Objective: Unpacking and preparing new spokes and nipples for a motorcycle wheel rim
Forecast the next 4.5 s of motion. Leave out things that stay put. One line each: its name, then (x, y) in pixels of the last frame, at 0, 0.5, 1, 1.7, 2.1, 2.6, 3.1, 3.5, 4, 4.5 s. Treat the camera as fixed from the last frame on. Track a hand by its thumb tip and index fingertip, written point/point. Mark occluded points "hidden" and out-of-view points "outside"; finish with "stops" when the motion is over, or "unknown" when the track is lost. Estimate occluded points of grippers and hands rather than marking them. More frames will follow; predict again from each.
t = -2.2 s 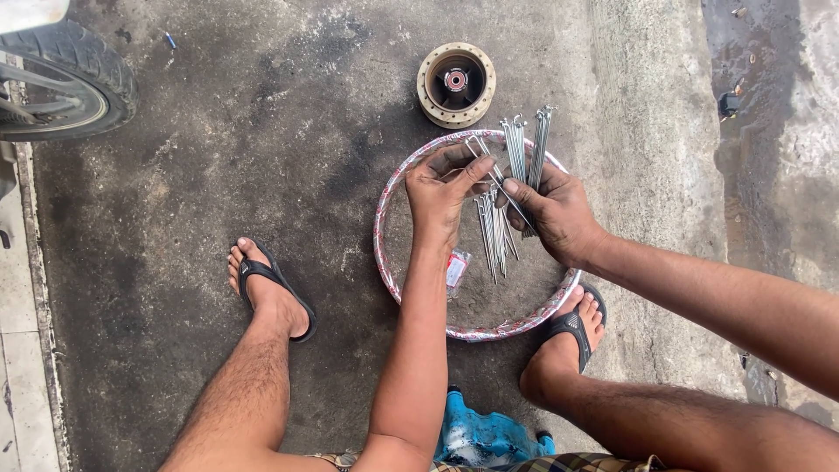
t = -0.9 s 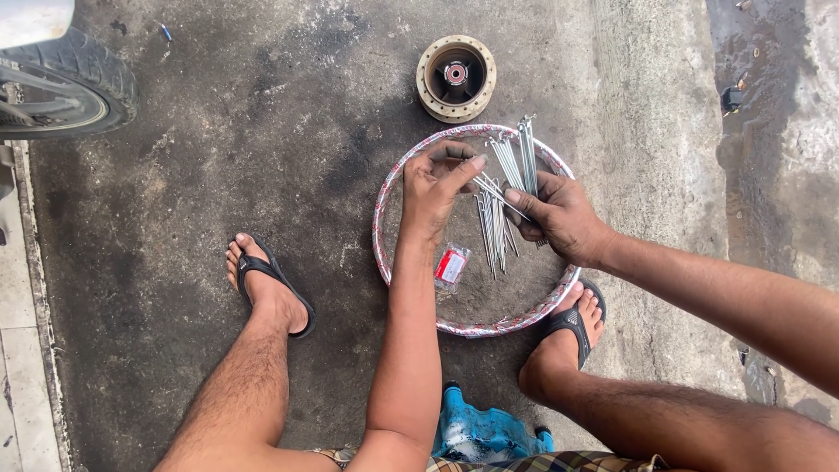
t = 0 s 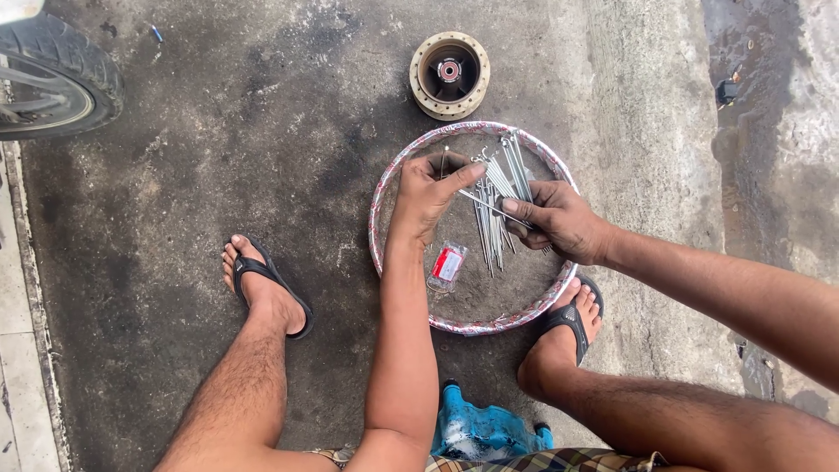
small bunch of silver spokes: hidden hidden hidden hidden hidden hidden hidden (421, 166) (424, 195) (447, 191)
left hand: (485, 171)/(475, 173) (500, 181)/(490, 164) (518, 168)/(492, 165) (511, 165)/(491, 162) (491, 161)/(482, 157) (481, 170)/(483, 170) (485, 175)/(479, 168) (413, 133)/(424, 135) (396, 135)/(423, 165) (488, 194)/(483, 177)
right hand: (507, 202)/(518, 215) (512, 192)/(517, 206) (521, 180)/(522, 196) (525, 175)/(521, 188) (526, 186)/(523, 196) (520, 191)/(519, 203) (521, 191)/(529, 211) (515, 196)/(524, 217) (508, 203)/(516, 228) (518, 193)/(523, 218)

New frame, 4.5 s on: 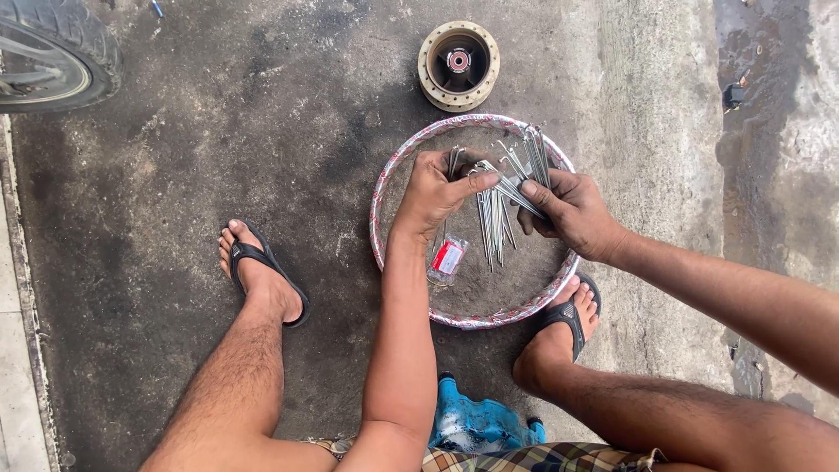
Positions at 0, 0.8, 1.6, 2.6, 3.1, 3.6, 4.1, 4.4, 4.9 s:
bunch of silver spokes: (523, 176) (522, 180) (517, 186) stops
left hand: (496, 181)/(490, 163) (520, 174)/(507, 153) (517, 179)/(504, 152) (514, 166)/(498, 140) (502, 161)/(492, 159) (506, 171)/(489, 132) (515, 171)/(495, 136) (511, 170)/(490, 128) (511, 171)/(492, 124)

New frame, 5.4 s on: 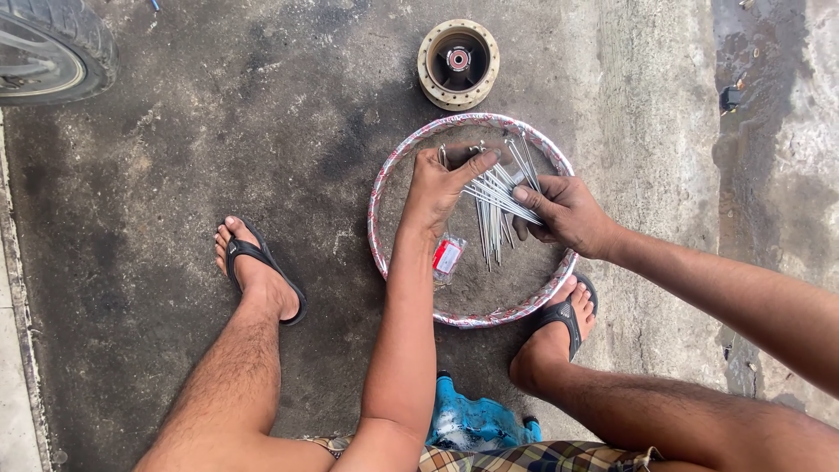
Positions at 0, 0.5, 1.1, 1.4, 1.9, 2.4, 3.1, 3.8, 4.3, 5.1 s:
bunch of silver spokes: (509, 191) (503, 214) (501, 214) (502, 211) (500, 211) (496, 212) (498, 212) (496, 214) (504, 190) (490, 224)
small bunch of silver spokes: (442, 173) (392, 173) (454, 176) (446, 175) (409, 168) (453, 174) (456, 173) (455, 173) (439, 179) (455, 183)
left hand: (495, 162)/(491, 148) (326, 130)/(362, 138) (503, 187)/(489, 176) (498, 179)/(486, 168) (385, 123)/(401, 118) (496, 158)/(493, 161) (515, 179)/(495, 163) (506, 175)/(493, 158) (474, 162)/(474, 164) (503, 191)/(496, 175)
right hand: (520, 187)/(523, 212) (514, 209)/(523, 236) (513, 206)/(524, 233) (515, 199)/(524, 230) (522, 185)/(528, 235) (520, 184)/(520, 234) (518, 191)/(523, 236) (511, 203)/(517, 235) (521, 185)/(512, 208) (502, 211)/(521, 257)

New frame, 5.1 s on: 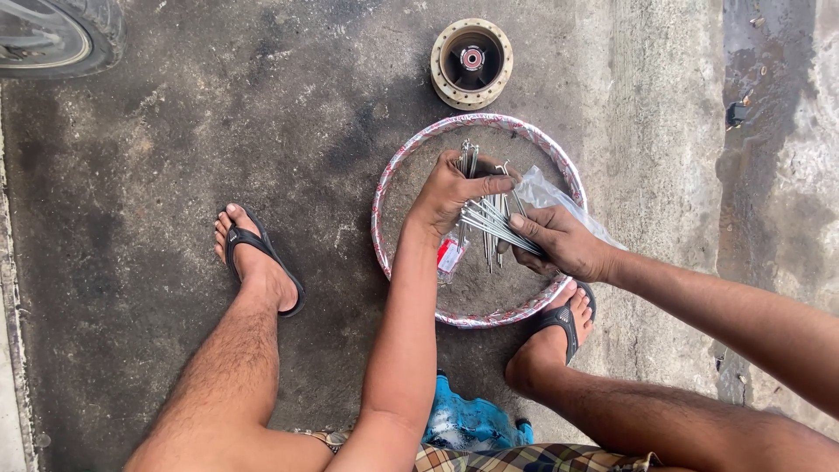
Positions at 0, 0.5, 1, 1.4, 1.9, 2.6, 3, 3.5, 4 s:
bunch of silver spokes: (498, 223) (494, 223) (532, 197) (549, 177) (555, 178) (572, 162) (581, 172) (532, 214) (516, 220)
bunch of silver spokes: (496, 210) (496, 210) (496, 210) (496, 210) (496, 210) (565, 156) (562, 160) (583, 135) (614, 117)
small bunch of silver spokes: (465, 181) (457, 170) (413, 171) (422, 204) (429, 200) (439, 198) stops
left hand: (513, 190)/(506, 174) (482, 147)/(495, 155) (390, 125)/(408, 149) (426, 184)/(420, 189) (431, 193)/(420, 184) (504, 206)/(483, 186) (491, 200)/(474, 177) (483, 194)/(481, 194) (479, 188)/(470, 183)
right hand: (511, 211)/(528, 258) (506, 220)/(523, 259) (541, 203)/(548, 229) (558, 183)/(564, 212) (564, 186)/(569, 213) (577, 180)/(573, 186) (582, 195)/(582, 201) (534, 231)/(538, 228) (521, 242)/(531, 235)

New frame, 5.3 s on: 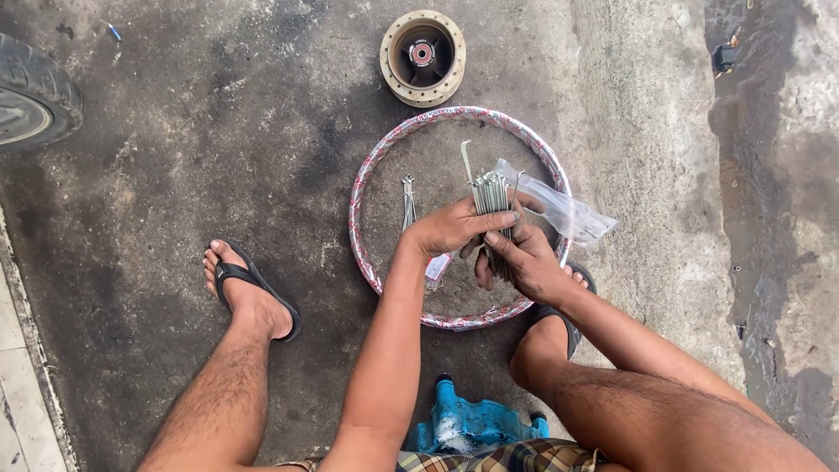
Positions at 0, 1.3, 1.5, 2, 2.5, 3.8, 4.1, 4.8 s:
bunch of silver spokes: (494, 212) (523, 191) (527, 189) (532, 189) stops
left hand: (513, 211)/(520, 220) (515, 180)/(503, 167) (521, 176)/(509, 164) (516, 177)/(503, 165) (524, 179)/(510, 162) (522, 186)/(510, 162) (518, 184)/(505, 164) (512, 169)/(510, 157)
right hand: (483, 234)/(483, 255) (516, 205)/(506, 204) (516, 204)/(508, 201) (526, 200)/(519, 207) (523, 203)/(521, 206) (527, 208)/(518, 214) stops

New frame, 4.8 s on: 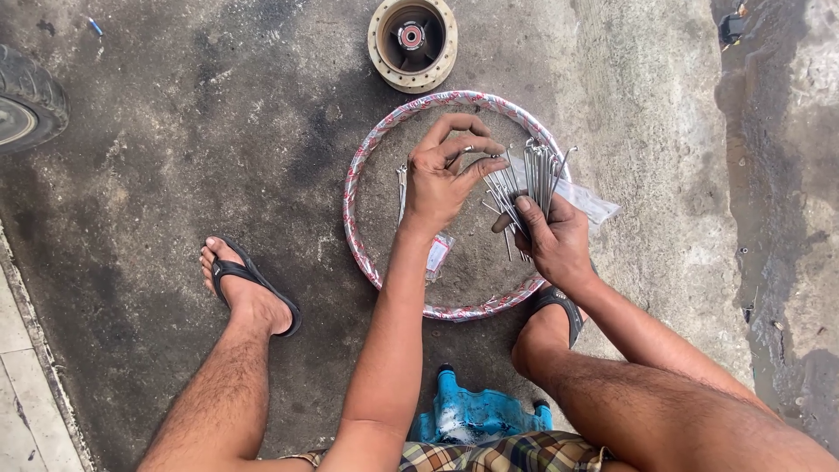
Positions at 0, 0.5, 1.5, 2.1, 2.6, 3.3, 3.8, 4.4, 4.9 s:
bunch of silver spokes: (530, 186) (519, 194) (507, 202) (505, 198) (504, 199) (516, 198) (513, 196) (526, 197) (528, 194)
small bunch of silver spokes: hidden (435, 151) (398, 166) (451, 178) (404, 169) (462, 176) (435, 159) (474, 187) (471, 181)
left hand: (506, 161)/(503, 149) (464, 127)/(481, 133) (375, 105)/(401, 129) (488, 135)/(487, 151) (358, 108)/(394, 129) (512, 181)/(502, 171) (468, 122)/(463, 115) (534, 172)/(516, 154) (529, 168)/(512, 158)
right hand: (521, 198)/(512, 205) (511, 203)/(507, 223) (503, 214)/(508, 237) (506, 216)/(509, 227) (505, 214)/(508, 231) (520, 202)/(509, 222) (521, 204)/(506, 210) (522, 195)/(517, 201) (528, 194)/(516, 189)

